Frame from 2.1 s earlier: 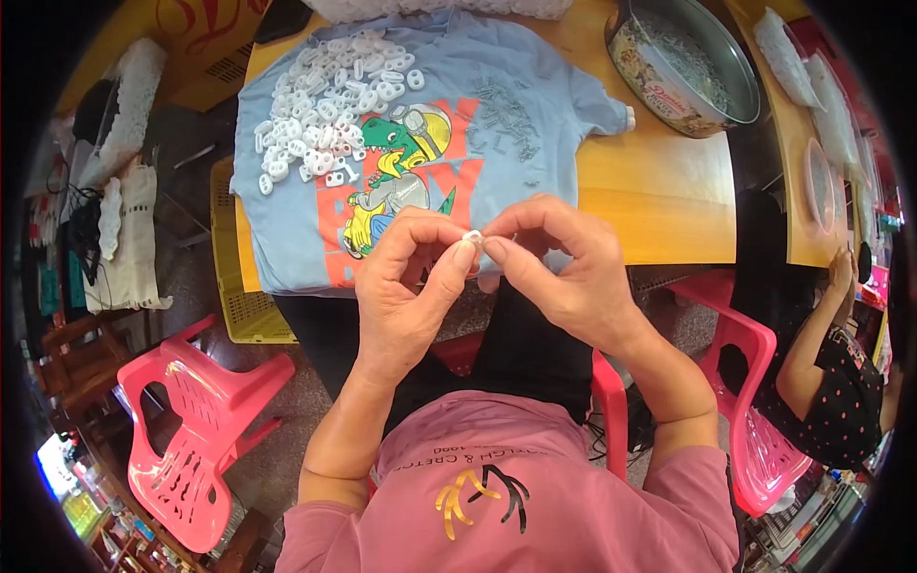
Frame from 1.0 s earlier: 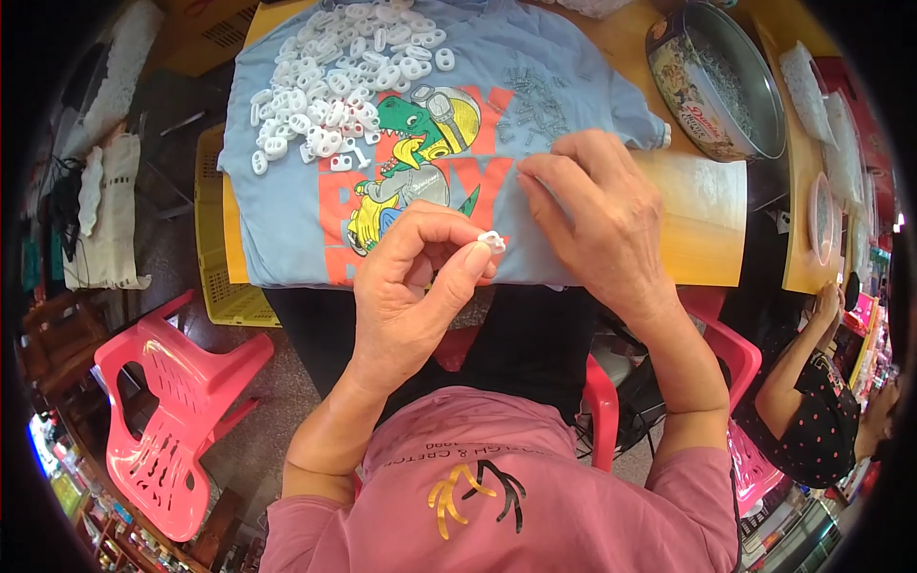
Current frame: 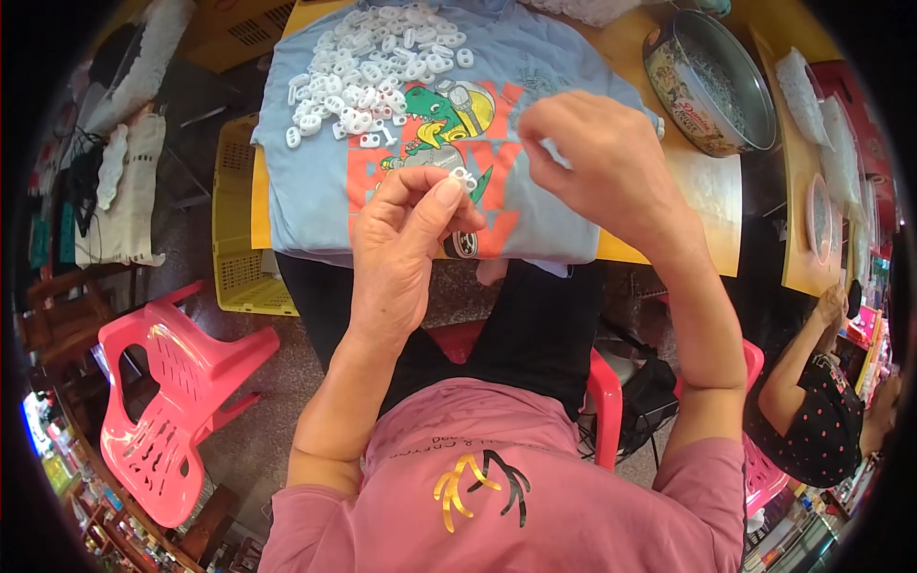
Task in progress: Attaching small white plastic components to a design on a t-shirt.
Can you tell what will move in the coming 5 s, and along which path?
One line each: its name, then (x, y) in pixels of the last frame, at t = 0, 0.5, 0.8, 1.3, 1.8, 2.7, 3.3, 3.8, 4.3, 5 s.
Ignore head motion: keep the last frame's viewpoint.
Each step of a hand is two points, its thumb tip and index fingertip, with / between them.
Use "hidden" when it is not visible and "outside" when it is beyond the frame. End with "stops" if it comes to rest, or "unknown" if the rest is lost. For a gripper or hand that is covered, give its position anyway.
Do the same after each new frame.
small white plastic cord-lock insert: (464, 179) (484, 187) (493, 190) (493, 192) (500, 168) (506, 194) (516, 202) (525, 201) (519, 203) (484, 196)
tiny metal spring: hidden hidden (505, 194) (504, 196) (509, 173) (517, 198) (524, 205) hidden hidden (502, 201)
left hand: (446, 184)/(453, 180) (472, 197)/(475, 193) (484, 203)/(483, 195) (487, 204)/(486, 195) (494, 178)/(492, 174) (502, 204)/(492, 204) (507, 209)/(498, 213) (520, 208)/(513, 208) (515, 213)/(510, 210) (475, 202)/(474, 203)
right hand: (544, 149)/(542, 142) (524, 190)/(518, 173) (518, 188)/(508, 168) (514, 197)/(502, 157) (524, 183)/(515, 141) (537, 201)/(536, 193) (540, 207)/(548, 204) (545, 206)/(547, 205) (536, 207)/(540, 205) (524, 202)/(530, 189)

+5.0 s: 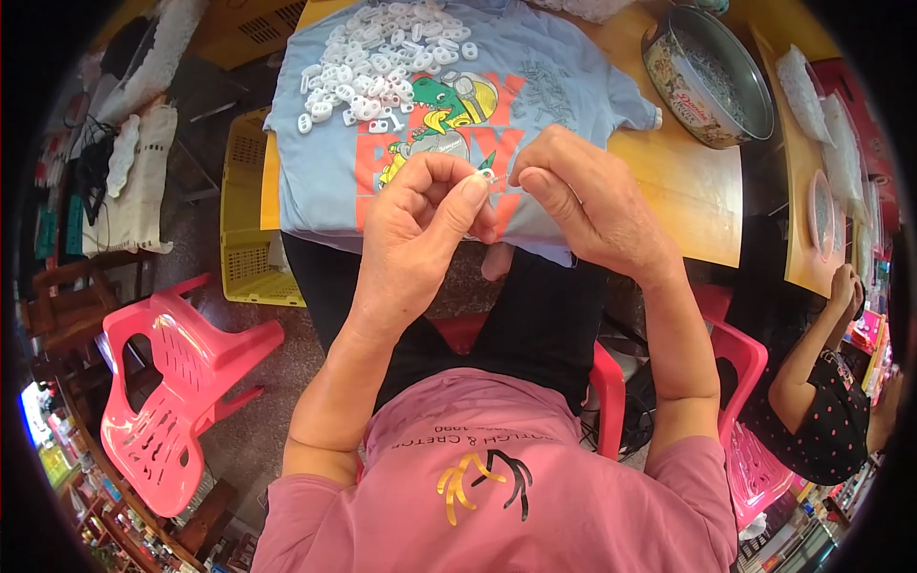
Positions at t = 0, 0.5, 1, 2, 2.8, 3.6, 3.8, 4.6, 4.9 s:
small white plastic cord-lock insert: (487, 176) (498, 184) (485, 184) (354, 170) (480, 181) (490, 187) (492, 184) (486, 174) (485, 174)
white oval two-hole plastic shell: hidden hidden hidden (419, 116) (511, 160) (526, 155) (516, 161) stops
left hand: (478, 181)/(478, 183) (491, 190)/(490, 192) (478, 195)/(477, 194) (342, 180)/(354, 174) (466, 189)/(469, 178) (479, 191)/(482, 187) stops
right hand: (525, 181)/(531, 170) (519, 187)/(527, 185) (499, 187)/(504, 182) (423, 117)/(426, 108) (508, 177)/(503, 146) (543, 159)/(509, 130) (540, 165)/(510, 137) (532, 171)/(516, 139) (528, 174)/(516, 144)

